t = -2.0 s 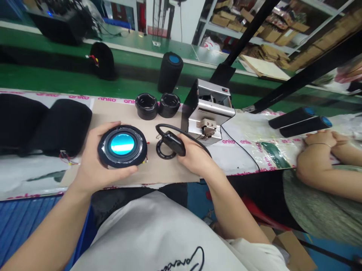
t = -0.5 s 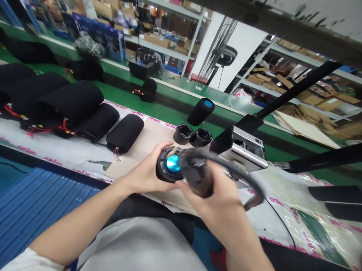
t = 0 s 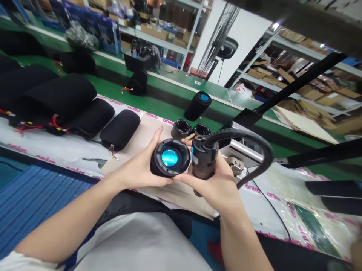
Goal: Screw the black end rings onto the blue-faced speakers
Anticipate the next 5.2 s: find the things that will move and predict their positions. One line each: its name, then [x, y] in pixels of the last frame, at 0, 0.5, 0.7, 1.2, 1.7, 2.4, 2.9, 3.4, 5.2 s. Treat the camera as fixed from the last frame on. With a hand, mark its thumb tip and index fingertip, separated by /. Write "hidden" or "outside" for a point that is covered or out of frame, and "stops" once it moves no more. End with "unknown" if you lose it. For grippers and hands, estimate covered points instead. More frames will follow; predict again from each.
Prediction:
black cylindrical speaker with blue face: [170, 158] [168, 158] [168, 159] [166, 155] [167, 156] [164, 153] [212, 169] stops
black plastic end ring: [170, 158] [167, 160] [167, 160] [165, 157] [167, 158] [164, 154] [211, 170] stops
black corded electric screwdriver: [204, 158] [194, 156] [191, 157] [191, 156] [186, 149] [296, 176] outside [333, 154] hidden
left hand: [171, 181]/[162, 125] [174, 183]/[161, 122] [174, 185]/[167, 128] [174, 177]/[172, 139] [176, 185]/[163, 125] [174, 170]/[164, 137] [216, 185]/[215, 155] stops
right hand: [172, 173]/[186, 143] [172, 174]/[179, 143] [175, 174]/[181, 149] [170, 170]/[179, 147] [177, 169]/[180, 147] [344, 150]/[315, 147] outside/[350, 159] outside/[296, 141] unknown

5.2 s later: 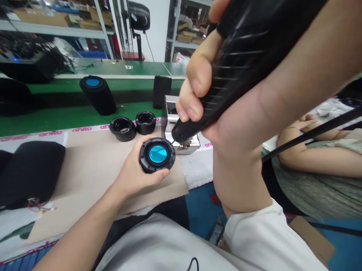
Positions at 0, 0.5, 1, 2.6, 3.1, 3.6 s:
left hand: [168, 168]/[155, 137] [170, 169]/[156, 138] [168, 168]/[155, 138] [171, 169]/[157, 138] [171, 168]/[158, 144] [169, 170]/[154, 137]

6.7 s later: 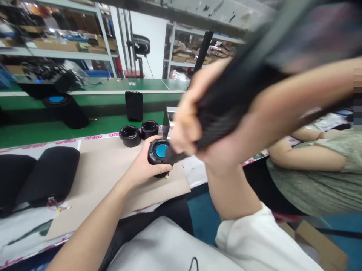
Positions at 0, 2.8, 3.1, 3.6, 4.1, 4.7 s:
black cylindrical speaker with blue face: [162, 152] [98, 113] stops
black corded electric screwdriver: hidden [229, 146] [138, 132] [127, 129] [155, 166] [159, 171]
black cylindrical speaker with blue face: [66, 111] [48, 108] [91, 147] [102, 157] [106, 158] [102, 174]
black plastic end ring: [130, 133] [130, 133] [127, 135] [140, 154] [154, 173] [159, 174]
left hand: [174, 166]/[163, 139] [62, 110]/[26, 75] [92, 156]/[89, 118] [119, 169]/[95, 138] [121, 170]/[98, 143] [122, 189]/[93, 151]

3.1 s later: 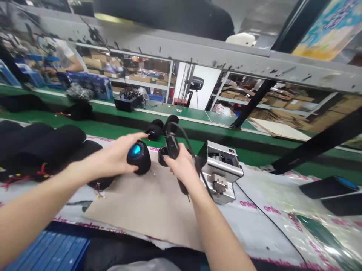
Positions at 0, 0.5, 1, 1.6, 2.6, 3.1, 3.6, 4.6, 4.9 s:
black corded electric screwdriver: [175, 157] [166, 149] [179, 197] [181, 204] [176, 194] [173, 176] [171, 180] [173, 179] [265, 185]
black cylindrical speaker with blue face: [139, 157] [143, 168] [145, 171] [139, 184] [148, 188] [148, 186] [147, 186] [145, 187] [150, 183]
black plastic end ring: [164, 155] [169, 178] [174, 203] [178, 206] [152, 184] [151, 186] [151, 188] [153, 188] [152, 186]
left hand: [137, 164]/[146, 135] [151, 185]/[143, 150] [152, 187]/[144, 155] [147, 207]/[140, 161] [157, 213]/[157, 168] [158, 212]/[152, 158] [159, 212]/[150, 155] [161, 216]/[153, 164] [160, 200]/[152, 166]
right hand: [167, 158]/[174, 151] [160, 155]/[166, 152] [177, 209]/[180, 198] [189, 214]/[181, 201] [162, 201]/[165, 188] [154, 201]/[161, 167] [154, 204]/[159, 172] [157, 204]/[162, 172] [281, 162]/[263, 161]

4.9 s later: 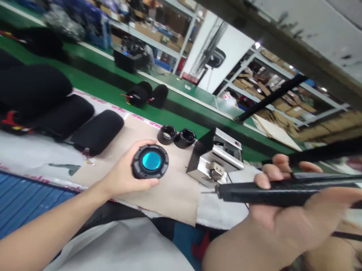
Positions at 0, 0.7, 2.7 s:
black corded electric screwdriver: [288, 191] [299, 163] [323, 165]
black cylindrical speaker with blue face: [151, 162] [189, 175] [190, 174]
black plastic end ring: [150, 163] [188, 176] [190, 175]
left hand: [159, 180]/[154, 143] [194, 194]/[194, 158] [195, 195]/[194, 157]
right hand: [328, 173]/[296, 166] [331, 155]/[270, 152] outside/[290, 154]

